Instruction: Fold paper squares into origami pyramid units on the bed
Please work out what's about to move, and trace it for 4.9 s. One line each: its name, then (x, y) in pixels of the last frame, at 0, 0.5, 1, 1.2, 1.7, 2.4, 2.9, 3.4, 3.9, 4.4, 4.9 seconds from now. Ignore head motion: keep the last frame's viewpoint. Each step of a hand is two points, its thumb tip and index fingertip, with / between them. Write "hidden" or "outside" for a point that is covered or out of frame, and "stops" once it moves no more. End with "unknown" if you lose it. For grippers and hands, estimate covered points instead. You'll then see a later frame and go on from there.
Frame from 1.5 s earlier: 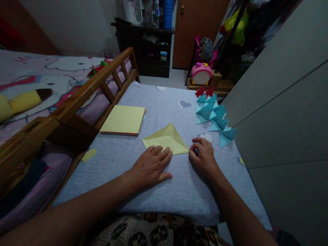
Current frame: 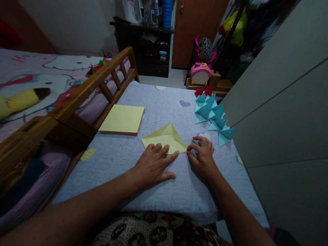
left hand: (175, 177)/(178, 153) (175, 176)/(180, 153) (176, 176)/(180, 153) (180, 174)/(180, 154) (183, 179)/(185, 154) stops
right hand: (189, 151)/(187, 151) (191, 151)/(189, 152) (190, 151)/(189, 151) (190, 150)/(188, 151) (190, 149)/(188, 151) (190, 150)/(188, 151) (190, 150)/(188, 150) (194, 148)/(190, 144) stops

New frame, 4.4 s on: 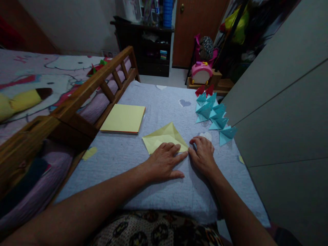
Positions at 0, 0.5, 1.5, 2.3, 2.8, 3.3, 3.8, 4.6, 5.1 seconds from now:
left hand: (185, 179)/(188, 152) (185, 178)/(186, 152) (185, 175)/(186, 152) (179, 176)/(180, 154) (178, 175)/(179, 154) (173, 176)/(174, 154) (155, 179)/(154, 160) (155, 174)/(155, 156) (154, 173)/(154, 156)
right hand: (192, 148)/(190, 143) (193, 148)/(189, 143) (192, 149)/(188, 141) (187, 159)/(180, 155) (186, 158)/(179, 153) (179, 159)/(172, 153) (167, 166)/(163, 154) (169, 168)/(168, 154) (181, 163)/(180, 153)

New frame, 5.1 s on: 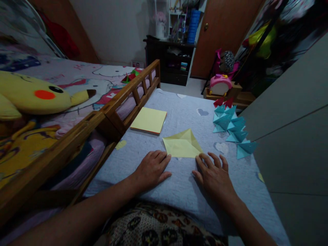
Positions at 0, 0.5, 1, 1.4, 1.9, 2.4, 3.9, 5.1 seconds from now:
yellow origami paper sheet: (183, 145) (183, 145) (181, 143) (184, 146) (182, 143) (182, 145) (182, 156) (184, 147)
left hand: (169, 173)/(171, 157) (168, 170)/(171, 157) (165, 166)/(169, 150) (167, 157)/(172, 150) (168, 157)/(172, 159) (172, 160)/(175, 162) (170, 148)/(172, 139) (171, 147)/(173, 149)
right hand: (196, 168)/(195, 159) (196, 161)/(195, 153) (184, 152)/(177, 147) (197, 161)/(191, 164) (205, 163)/(199, 165) (194, 164)/(186, 157) (202, 157)/(200, 151) (193, 156)/(191, 148)

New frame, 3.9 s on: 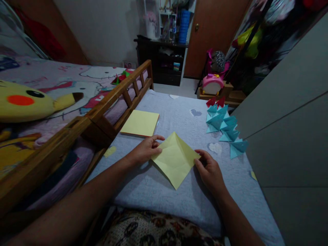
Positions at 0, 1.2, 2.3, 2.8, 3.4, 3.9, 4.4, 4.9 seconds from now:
yellow origami paper sheet: (175, 159) (177, 149) (177, 147) (177, 148) (178, 151) (175, 155) (173, 156) (173, 148)
left hand: (162, 152)/(165, 141) (164, 150)/(166, 152) (165, 148)/(168, 150) (166, 147)/(167, 150) (164, 152)/(164, 155) (162, 158)/(163, 160) (161, 161)/(163, 161) (156, 151)/(158, 152)
right hand: (196, 159)/(194, 152) (186, 158)/(184, 150) (187, 158)/(184, 159) (188, 160)/(184, 160) (181, 172)/(178, 166) (185, 168)/(179, 168) (186, 166)/(177, 158) (189, 153)/(186, 157)

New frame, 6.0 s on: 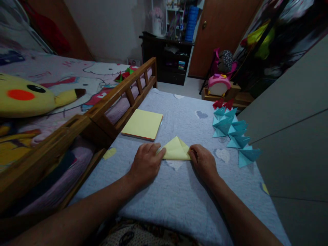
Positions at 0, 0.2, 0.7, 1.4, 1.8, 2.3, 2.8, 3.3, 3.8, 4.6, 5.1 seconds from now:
left hand: (159, 157)/(167, 151) (174, 170)/(180, 157) (176, 178)/(180, 156) (177, 180)/(180, 159) (173, 179)/(177, 160) (152, 174)/(151, 159) (162, 173)/(164, 160) (155, 171)/(155, 162) (166, 172)/(170, 159) (155, 173)/(156, 162) (159, 160)/(161, 151)
right hand: (191, 151)/(189, 152) (190, 151)/(189, 153) (192, 151)/(189, 151) (192, 155)/(187, 155) (185, 167)/(180, 166) (173, 174)/(169, 159) (169, 177)/(169, 159) (198, 175)/(197, 161) (182, 170)/(177, 159) (202, 173)/(198, 162) (194, 159)/(193, 153)

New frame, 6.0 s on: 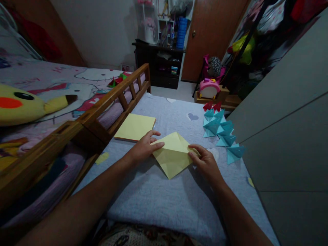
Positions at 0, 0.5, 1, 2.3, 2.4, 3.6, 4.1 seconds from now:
yellow origami paper sheet: (174, 154) (170, 155) (170, 153) (173, 147) (173, 148) (174, 170) (175, 172)
left hand: (165, 143)/(161, 136) (160, 154)/(161, 143) unknown
right hand: (189, 152)/(187, 148) (176, 161)/(172, 152) (173, 164)/(170, 154) (191, 153)/(189, 152) (190, 153)/(188, 152) (183, 161)/(183, 161) (182, 161)/(182, 162)

